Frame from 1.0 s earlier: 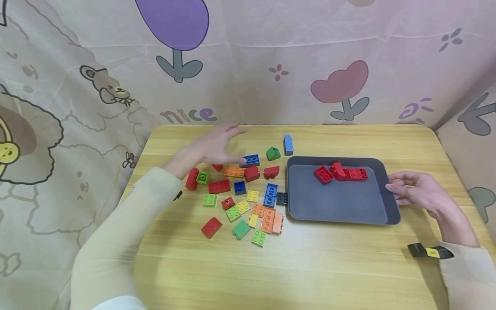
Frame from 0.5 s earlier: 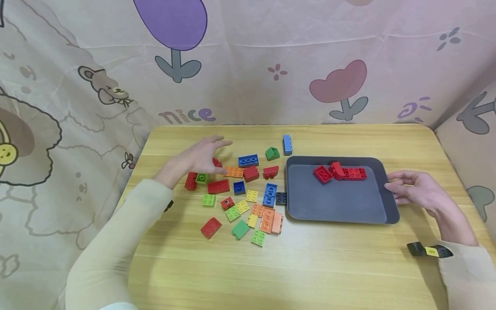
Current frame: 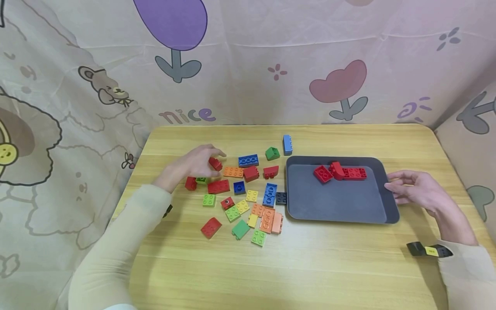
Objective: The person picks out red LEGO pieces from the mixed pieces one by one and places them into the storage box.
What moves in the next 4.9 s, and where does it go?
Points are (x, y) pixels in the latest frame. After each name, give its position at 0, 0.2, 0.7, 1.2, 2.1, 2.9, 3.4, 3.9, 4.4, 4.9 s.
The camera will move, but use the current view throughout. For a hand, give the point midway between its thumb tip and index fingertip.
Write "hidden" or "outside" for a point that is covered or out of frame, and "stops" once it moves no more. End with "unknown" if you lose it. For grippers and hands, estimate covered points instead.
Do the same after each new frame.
red sloped LEGO brick: (215, 164) (216, 163) (216, 162) (215, 162) (220, 160) (234, 154) (247, 159) (260, 165) (275, 170) (289, 174)
left hand: (217, 166) (217, 168) (215, 169) (214, 169) (219, 165) (234, 161) (247, 164) (261, 171) (277, 177) (289, 182)

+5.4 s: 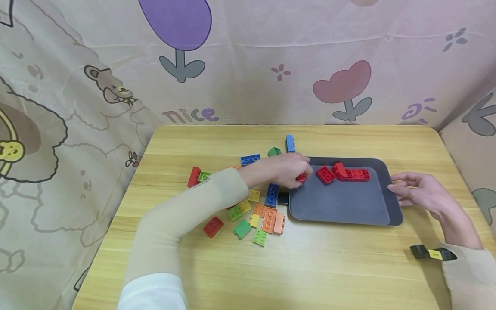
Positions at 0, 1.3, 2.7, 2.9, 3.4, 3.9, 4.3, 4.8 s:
red sloped LEGO brick: (301, 177) (312, 174) stops
left hand: (301, 184) (309, 180) (316, 180) (317, 177) (316, 167) (304, 160) (290, 158) (280, 168)

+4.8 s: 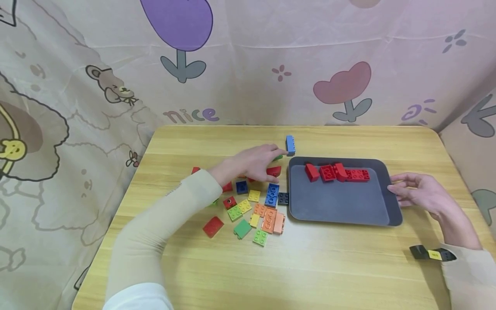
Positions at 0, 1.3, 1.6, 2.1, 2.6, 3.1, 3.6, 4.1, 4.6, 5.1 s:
red curved LEGO brick: (274, 171) (275, 171) (276, 170) (278, 167) (289, 167) (302, 173) (320, 182) (332, 189) (350, 195) (359, 196)
left hand: (280, 168) (276, 173) (277, 173) (280, 170) (290, 171) (303, 178) (321, 186) (333, 195) (348, 202) (358, 201)

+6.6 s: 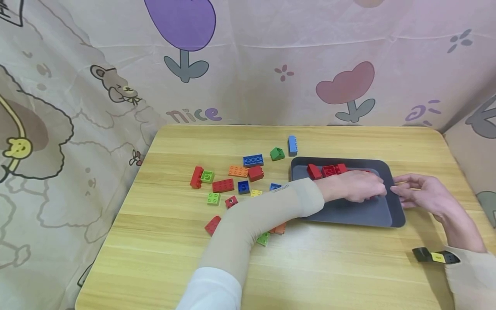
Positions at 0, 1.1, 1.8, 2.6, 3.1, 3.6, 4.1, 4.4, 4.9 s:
left hand: (371, 201) (374, 198) (359, 185) unknown

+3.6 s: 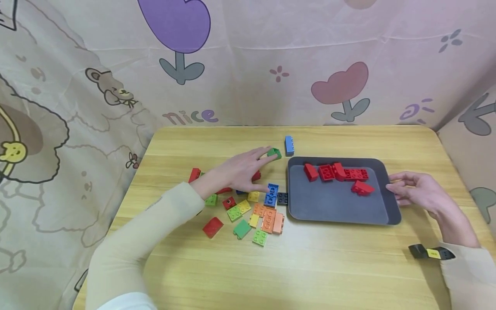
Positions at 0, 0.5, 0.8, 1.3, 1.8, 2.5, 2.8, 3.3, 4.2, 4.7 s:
red square LEGO brick: (256, 176) (256, 176) (254, 176) (254, 176) (255, 175) (257, 172) (259, 171) (268, 167) (297, 170) (310, 175)
left hand: (270, 173) (258, 176) (255, 176) (253, 177) (254, 177) (255, 175) (259, 173) (268, 169) (298, 173) (309, 177)

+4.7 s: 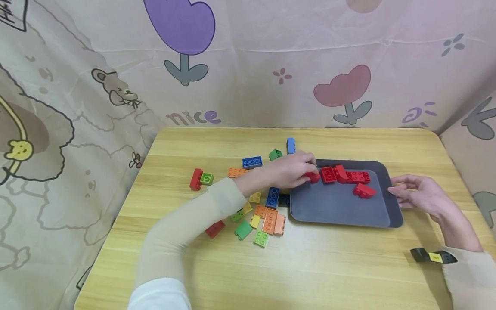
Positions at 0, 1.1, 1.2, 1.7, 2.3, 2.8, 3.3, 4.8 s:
red square LEGO brick: (312, 177) (334, 188) (336, 189) (342, 196) (354, 195) (355, 196) (358, 197) (356, 193)
left hand: (311, 179) (334, 193) (335, 194) (341, 200) (354, 200) (355, 201) (358, 201) (353, 194)

